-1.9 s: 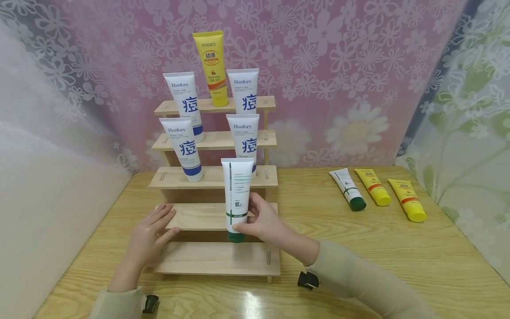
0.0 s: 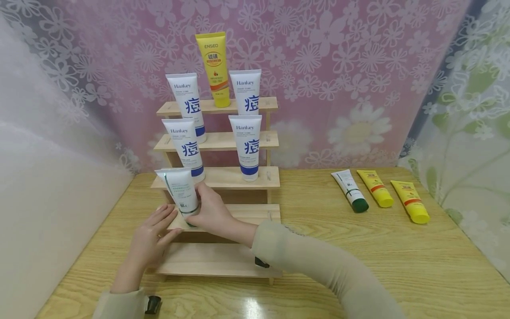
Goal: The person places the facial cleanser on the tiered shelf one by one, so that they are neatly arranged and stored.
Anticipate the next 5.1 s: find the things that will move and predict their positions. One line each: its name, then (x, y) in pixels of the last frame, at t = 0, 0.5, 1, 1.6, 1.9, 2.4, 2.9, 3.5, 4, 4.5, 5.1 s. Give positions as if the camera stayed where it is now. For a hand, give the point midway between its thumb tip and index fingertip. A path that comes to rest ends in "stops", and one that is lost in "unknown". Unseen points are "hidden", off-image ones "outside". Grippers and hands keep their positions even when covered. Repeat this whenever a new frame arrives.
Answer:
right hand: (193, 204) (191, 202) (191, 203) (197, 204) (211, 206) (244, 219) (280, 219) (322, 205) (348, 190) (361, 187) (360, 190)

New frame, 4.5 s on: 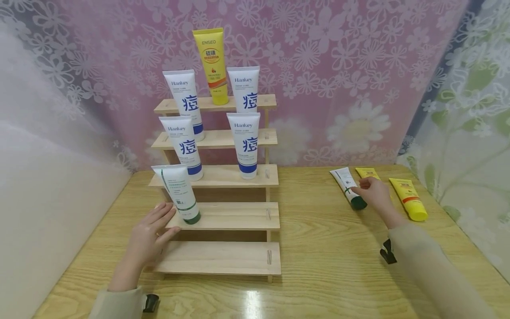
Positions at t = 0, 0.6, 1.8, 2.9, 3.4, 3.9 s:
white tube with green cap: (348, 187) (348, 187) (349, 185) (330, 187) (315, 189) (289, 190)
right hand: (359, 185) (359, 188) (355, 192) (333, 195) (316, 200) (292, 201)

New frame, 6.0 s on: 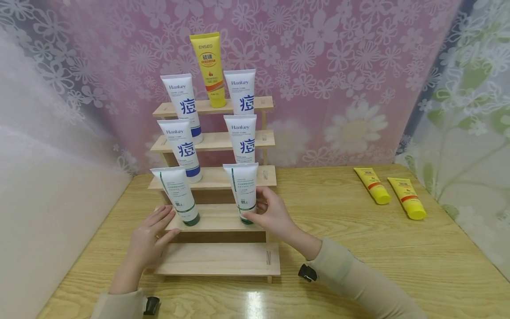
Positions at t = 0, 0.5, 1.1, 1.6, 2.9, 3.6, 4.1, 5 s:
right hand: (251, 202) (251, 202) (259, 205) (278, 205) (347, 190) (379, 181) (384, 181) (380, 184)

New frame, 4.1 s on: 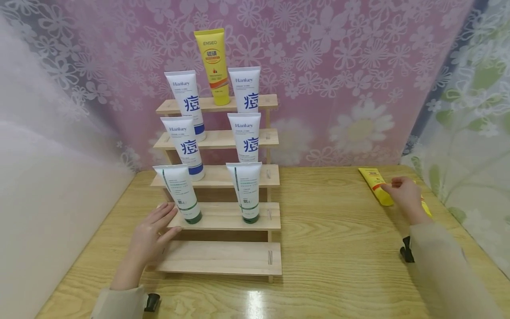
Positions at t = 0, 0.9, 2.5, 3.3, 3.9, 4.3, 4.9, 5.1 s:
yellow facial cleanser tube: (376, 186) (375, 185) (365, 181) (352, 192) (327, 210) (300, 222) (256, 234) (242, 235)
right hand: (390, 182) (385, 185) (367, 190) (350, 201) (324, 220) (300, 231) (258, 242) (246, 244)

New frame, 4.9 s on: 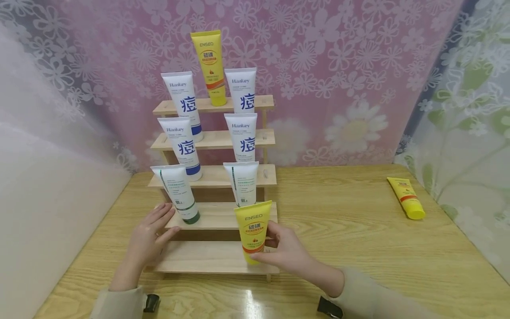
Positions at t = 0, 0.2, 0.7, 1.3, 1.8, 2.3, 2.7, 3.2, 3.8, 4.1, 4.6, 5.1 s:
yellow facial cleanser tube: (253, 233) (240, 234) (216, 234) (190, 235) (180, 237) stops
right hand: (255, 241) (244, 243) (221, 244) (199, 244) (192, 247) (191, 246) (191, 246) (190, 245) (193, 246) (209, 247) (260, 242) (308, 225)

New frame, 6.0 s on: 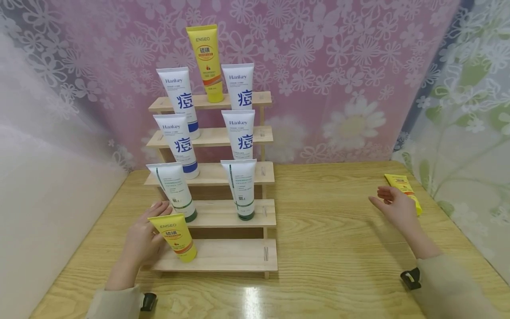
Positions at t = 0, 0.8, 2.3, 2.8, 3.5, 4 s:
yellow facial cleanser tube: (404, 189) (403, 193) (395, 190) (373, 186) (339, 197) (311, 212)
right hand: (378, 192) (411, 189) (398, 193) (378, 192) (340, 204) (313, 218)

